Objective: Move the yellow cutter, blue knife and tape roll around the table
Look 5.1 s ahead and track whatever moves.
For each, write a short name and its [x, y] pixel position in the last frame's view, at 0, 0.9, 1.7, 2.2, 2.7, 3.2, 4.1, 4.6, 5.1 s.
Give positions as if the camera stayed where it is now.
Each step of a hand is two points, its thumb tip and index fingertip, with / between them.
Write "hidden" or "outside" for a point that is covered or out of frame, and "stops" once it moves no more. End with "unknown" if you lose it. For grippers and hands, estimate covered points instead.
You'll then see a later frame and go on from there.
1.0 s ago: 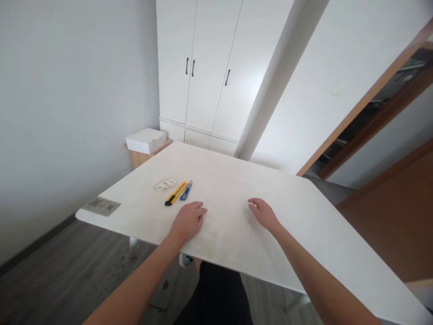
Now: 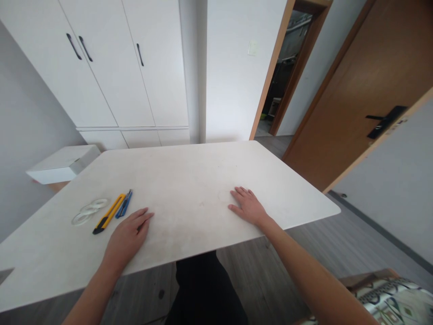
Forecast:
clear tape rolls: [90, 211] [90, 211] [90, 211] [90, 211] [90, 211] [87, 209] [79, 216] [80, 220] [79, 220]
right hand: [229, 206]/[231, 192] [230, 206]/[231, 192] [230, 205]/[232, 192] [209, 194]/[209, 191] [104, 205]/[89, 198] [97, 210]/[82, 206] [85, 220]/[70, 219] [89, 221]/[74, 222] [86, 224]/[73, 223]

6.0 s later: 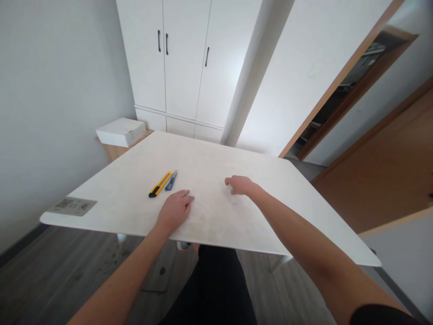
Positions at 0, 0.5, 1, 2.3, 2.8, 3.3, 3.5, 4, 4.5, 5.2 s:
clear tape rolls: [230, 187] [228, 188] [232, 189] [230, 188] [232, 187] [229, 190] [236, 191] [290, 201] [292, 201] [294, 201]
yellow box cutter: [160, 185] [160, 185] [160, 185] [160, 185] [160, 185] [160, 185] [160, 185] [160, 185] [160, 185] [165, 175]
right hand: [234, 193]/[226, 186] [233, 198]/[225, 187] [262, 204]/[260, 198] [234, 193]/[226, 187] [238, 194]/[227, 179] [231, 198]/[224, 189] [240, 197]/[233, 190] [294, 206]/[286, 199] [276, 193]/[274, 186] [156, 181]/[156, 181]

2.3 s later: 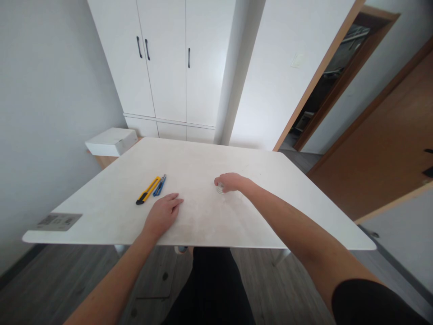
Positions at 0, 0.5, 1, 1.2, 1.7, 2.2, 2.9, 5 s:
clear tape rolls: [221, 187] [222, 186] [219, 188] [227, 189] [282, 193] [284, 193] stops
yellow box cutter: [149, 190] [149, 190] [149, 190] [149, 190] [149, 190] [149, 190] [152, 180] [294, 207]
right hand: [224, 191]/[217, 186] [228, 192]/[217, 178] [222, 196]/[215, 188] [231, 194]/[224, 188] [286, 198]/[278, 192] [267, 187]/[265, 180] [144, 188]/[144, 188] unknown

